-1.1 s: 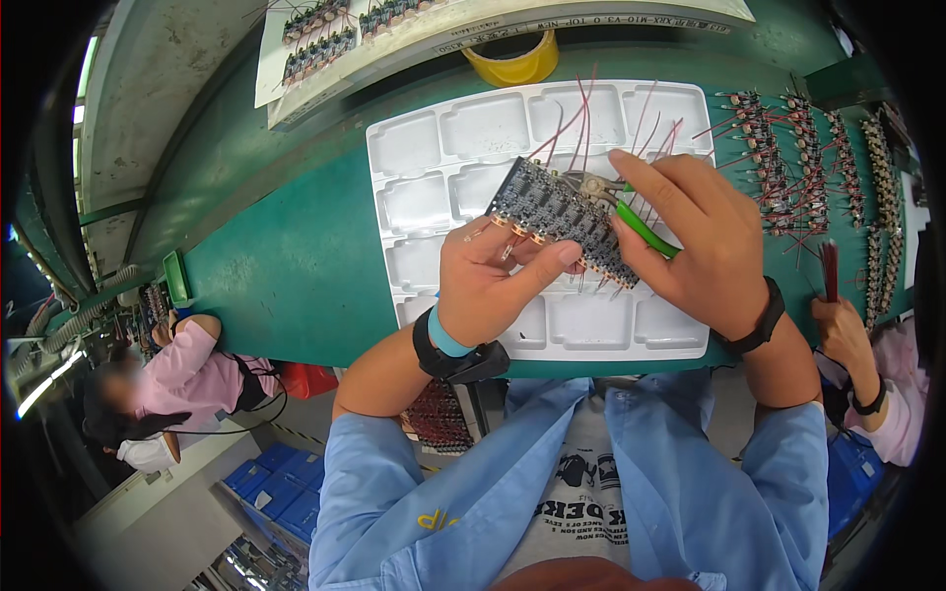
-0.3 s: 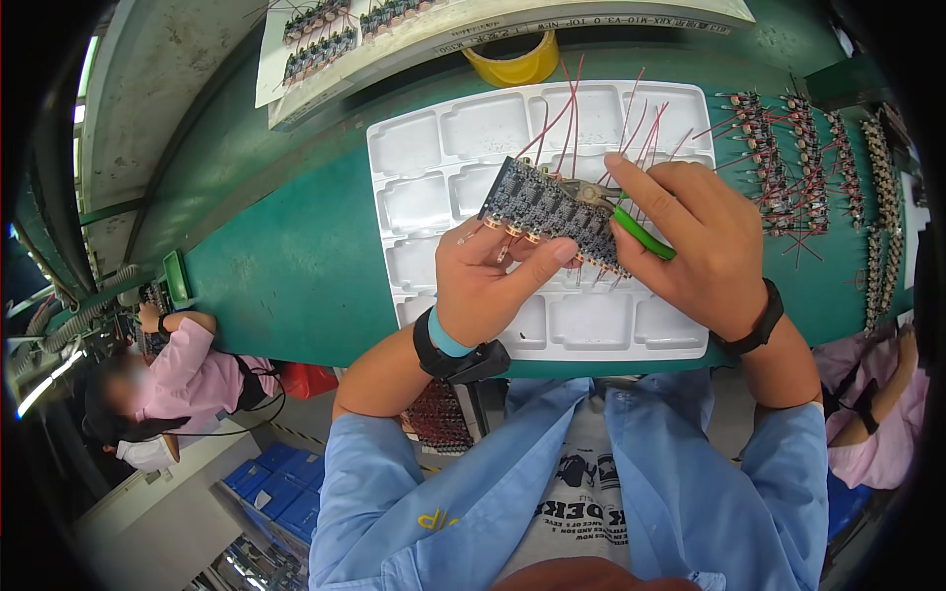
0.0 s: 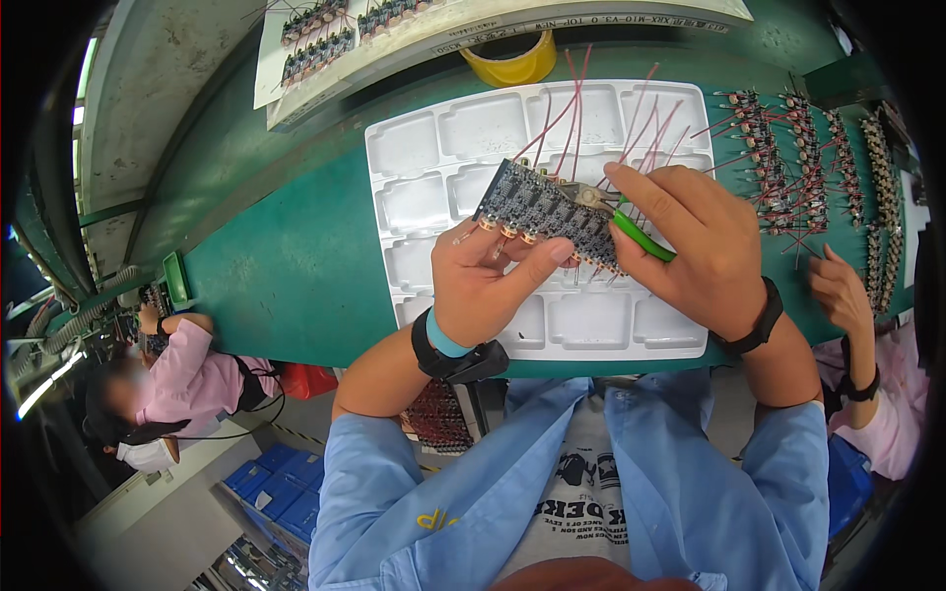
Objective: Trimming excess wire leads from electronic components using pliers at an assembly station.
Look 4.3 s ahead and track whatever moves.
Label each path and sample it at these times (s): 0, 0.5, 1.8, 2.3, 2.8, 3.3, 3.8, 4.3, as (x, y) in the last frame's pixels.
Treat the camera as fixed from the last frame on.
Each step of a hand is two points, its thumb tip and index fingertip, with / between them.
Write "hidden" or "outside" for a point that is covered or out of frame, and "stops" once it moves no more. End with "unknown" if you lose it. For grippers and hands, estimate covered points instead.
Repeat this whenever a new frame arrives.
black circuit board strip with red wires: (557, 216) (538, 200) (527, 196) (531, 200) (536, 199) (533, 200) (529, 197) (518, 190)
green-handled cutting pliers: (616, 216) (619, 212) (619, 209) (618, 209) (616, 208) (627, 200) (623, 203) (634, 192)
left hand: (556, 252)/(553, 232) (533, 231)/(524, 195) (522, 226)/(510, 188) (533, 237)/(507, 189) (534, 238)/(506, 188) (532, 234)/(493, 180) (526, 227)/(487, 177) (512, 215)/(475, 170)
right hand: (639, 231)/(617, 170) (640, 225)/(618, 162) (639, 220)/(617, 160) (637, 219)/(617, 160) (638, 220)/(617, 160) (642, 219)/(623, 158) (643, 216)/(623, 156) (647, 209)/(631, 150)

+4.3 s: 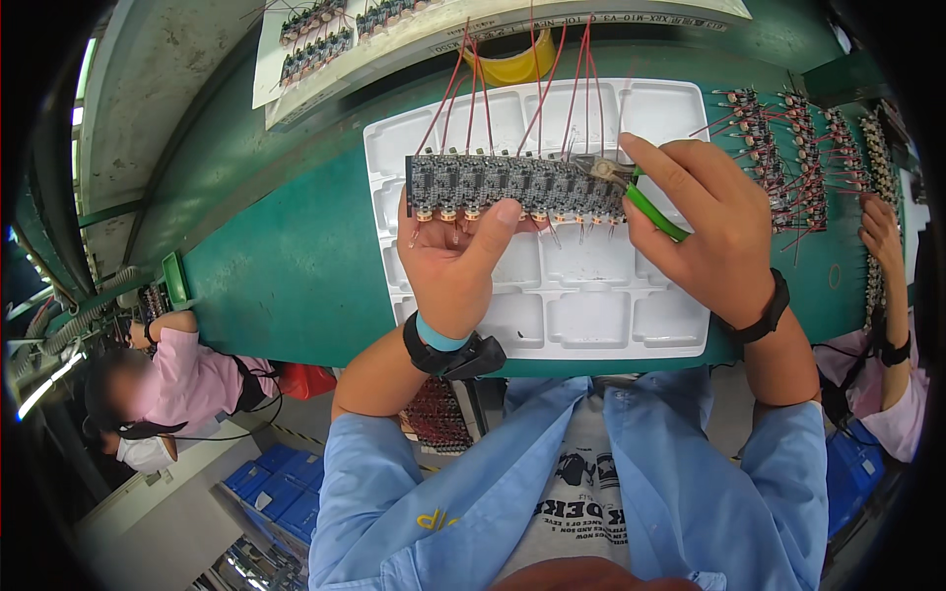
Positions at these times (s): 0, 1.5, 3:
black circuit board strip with red wires: (516, 189) (505, 184) (485, 174)
left hand: (510, 213)/(473, 169) (494, 208)/(447, 170) (465, 193)/(420, 161)

